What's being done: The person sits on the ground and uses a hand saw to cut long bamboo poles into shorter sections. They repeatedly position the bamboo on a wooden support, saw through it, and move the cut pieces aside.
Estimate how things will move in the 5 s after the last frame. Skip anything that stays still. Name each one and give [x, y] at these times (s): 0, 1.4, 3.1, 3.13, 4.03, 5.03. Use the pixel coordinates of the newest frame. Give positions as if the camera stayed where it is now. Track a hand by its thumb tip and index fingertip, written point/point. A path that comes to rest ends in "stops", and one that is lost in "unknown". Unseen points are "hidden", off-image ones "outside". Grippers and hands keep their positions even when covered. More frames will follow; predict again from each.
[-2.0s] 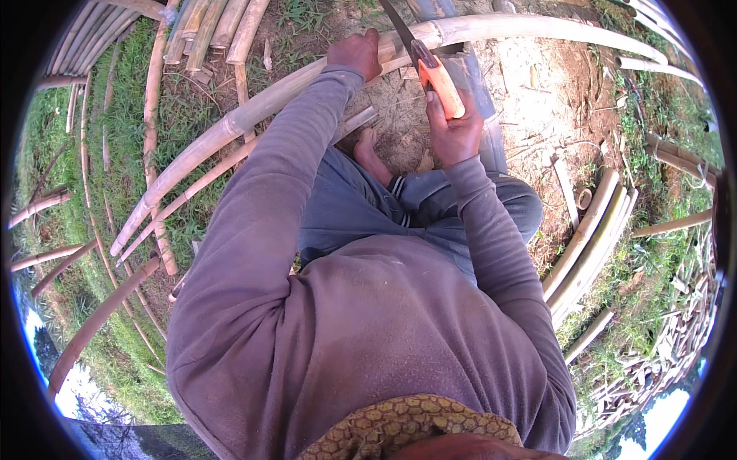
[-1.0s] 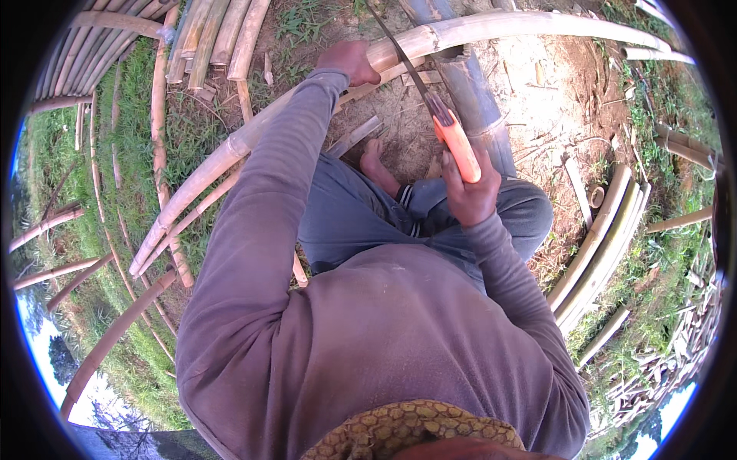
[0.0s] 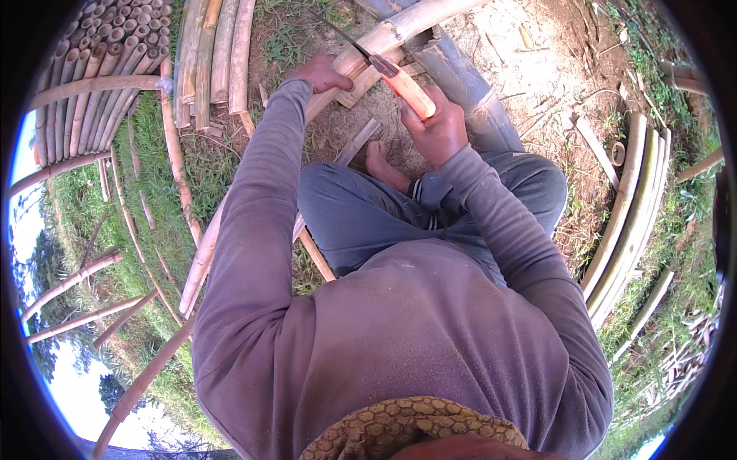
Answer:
hand saw with orange handle: [388, 71] [583, 145] stops
long thick bamboo pole: [432, 11] outside outside outside [405, 18] [261, 165]
shorter tan bamboo section: [213, 236] [266, 277] [164, 57] [161, 67] [182, 20] hidden
split bamboo measuring stick: [351, 149] [351, 149] [351, 149] [351, 149] [351, 149] [293, 247]
left hand: [347, 90]/[337, 67] [407, 173]/[382, 111] [196, 133]/[193, 152] [178, 137]/[174, 159] [266, 140]/[253, 107] [313, 216]/[305, 208]
right hand: [407, 121]/[418, 109] [463, 170]/[448, 138] [321, 131]/[324, 111] [346, 134]/[348, 116] [442, 180]/[448, 160] [376, 104]/[353, 81]

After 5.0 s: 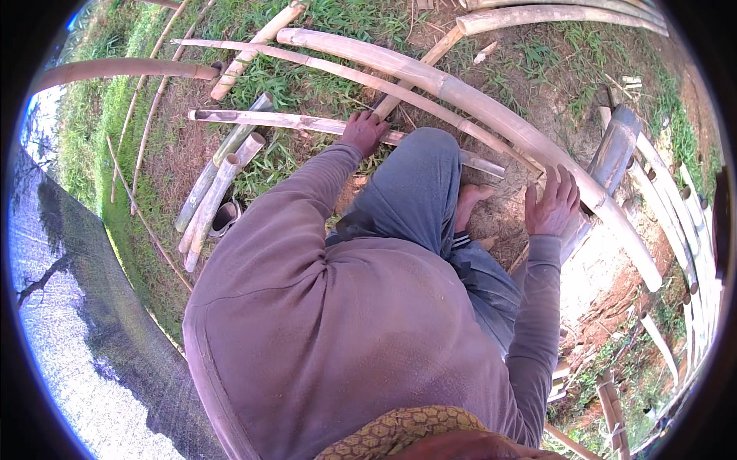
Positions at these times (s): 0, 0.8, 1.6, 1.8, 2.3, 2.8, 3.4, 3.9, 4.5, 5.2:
hand saw with orange handle: [538, 347] [538, 347] [538, 347] [538, 347] [538, 347] [538, 347] [538, 347] [538, 347] [520, 337] [568, 311]
long thick bamboo pole: [495, 115] [495, 115] [495, 115] [495, 115] [488, 105] [486, 103] [579, 158] [579, 179] [601, 217] [583, 199]
split bamboo measuring stick: [334, 127] [341, 114] [486, 176] [468, 159] [468, 100] [412, 67] [462, 69] [469, 83] stops
thin flat bamboo strip: [380, 84] [401, 61] [408, 11] stops
left hand: [379, 136]/[385, 124] [396, 135]/[407, 123] [399, 59]/[392, 46] [355, 60]/[347, 64] [418, 57]/[416, 57] [381, 44]/[400, 44] [415, 56]/[403, 49] [518, 147]/[540, 124] [522, 141]/[539, 118] [522, 142]/[539, 120]
right hand: [533, 187]/[552, 166] [495, 188]/[506, 165] [594, 308]/[601, 303] [585, 302]/[590, 299] [569, 277]/[583, 273] [536, 184]/[559, 176] [548, 154]/[563, 142] [573, 241]/[590, 240] [488, 331]/[483, 331] [523, 308]/[542, 308]

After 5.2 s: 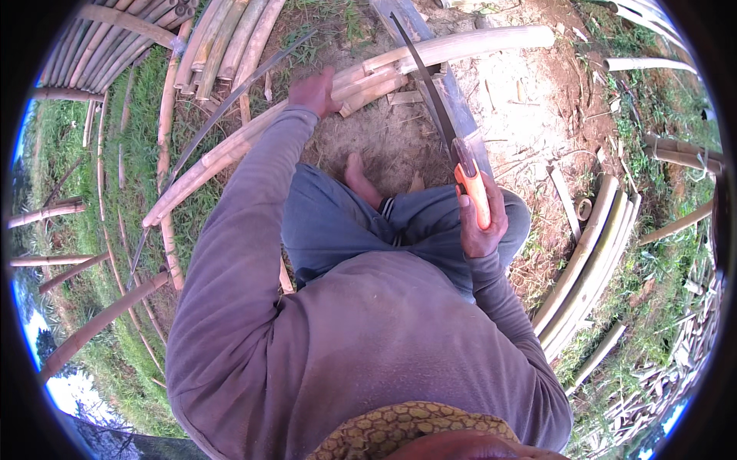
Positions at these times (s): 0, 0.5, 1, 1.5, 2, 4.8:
hand saw with orange handle: [461, 152] [473, 156] [466, 143] [454, 146] [450, 138] hidden
long thick bamboo pole: [346, 87] [344, 85] [341, 86] [334, 88] [317, 104] hidden
split bamboo measuring stick: [265, 121] [263, 124] [256, 132] [255, 180] stops
left hand: [338, 104]/[327, 79] [337, 104]/[325, 79] [337, 106]/[325, 82] [335, 107]/[323, 84] [350, 99]/[343, 80] unknown
right hand: [463, 195]/[482, 173] [484, 196]/[494, 174] [474, 176]/[483, 155] [468, 181]/[476, 160] [474, 177]/[482, 157] [428, 64]/[430, 43]

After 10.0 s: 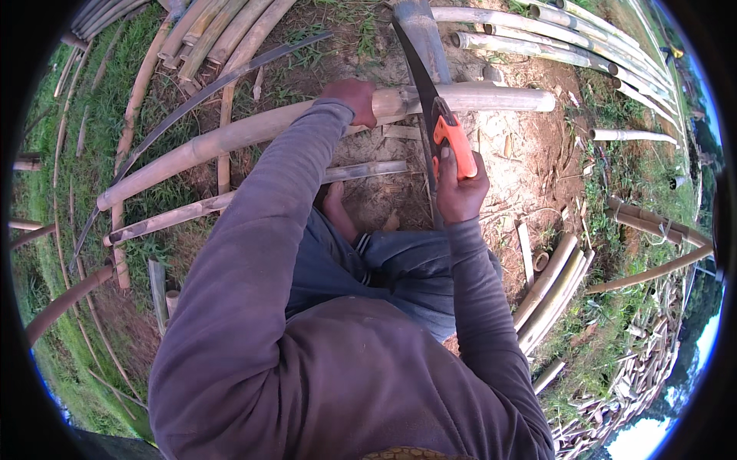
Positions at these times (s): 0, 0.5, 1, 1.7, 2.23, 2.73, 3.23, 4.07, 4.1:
hand saw with orange handle: [441, 113] [441, 108] [443, 122] [454, 186] [453, 193] [450, 180] [444, 135] [446, 143] [444, 123]
long thick bamboo pole: [313, 115] [313, 113] [322, 113] [316, 116] [313, 114] [315, 111] [315, 111] [334, 113] [336, 112]
left hand: [368, 122]/[367, 95] [368, 122]/[367, 96] [367, 124]/[368, 98] [367, 109]/[373, 92] [368, 112]/[371, 90] [371, 122]/[371, 94] [372, 121]/[373, 94] [376, 131]/[380, 111] [376, 128]/[381, 105]
right hand: [446, 159]/[449, 158] [445, 156]/[447, 157] [442, 162]/[446, 160] [461, 225]/[470, 204] [462, 236]/[471, 212] [457, 220]/[467, 197] [449, 183]/[461, 163] [449, 201]/[455, 184] [448, 183]/[455, 167]

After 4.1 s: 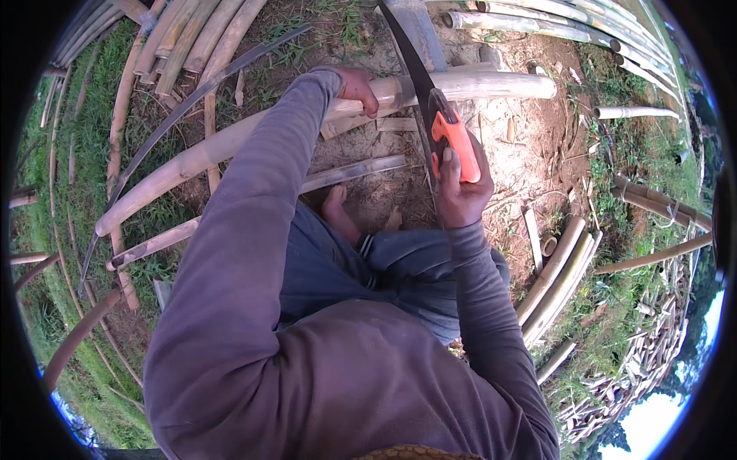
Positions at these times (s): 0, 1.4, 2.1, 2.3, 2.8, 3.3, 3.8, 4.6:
hand saw with orange handle: [440, 109] [461, 230] [428, 102] [428, 104] [420, 72] [426, 79] [430, 102] [437, 146]
long thick bamboo pole: [322, 106] [301, 111] [321, 108] [309, 108] [307, 106] [303, 107] [304, 108] [310, 104]
left hand: [366, 119]/[370, 92] [360, 111]/[357, 88] [366, 112]/[366, 85] [368, 109]/[364, 79] [370, 109]/[364, 80] [372, 111]/[366, 82] [370, 112]/[365, 83] [367, 108]/[363, 71]
right hand: [450, 176]/[456, 156] [467, 265]/[480, 231] [436, 154]/[446, 132] [438, 152]/[448, 130] [426, 120]/[440, 96] [434, 133]/[445, 113] [437, 161]/[450, 139] [439, 189]/[457, 164]

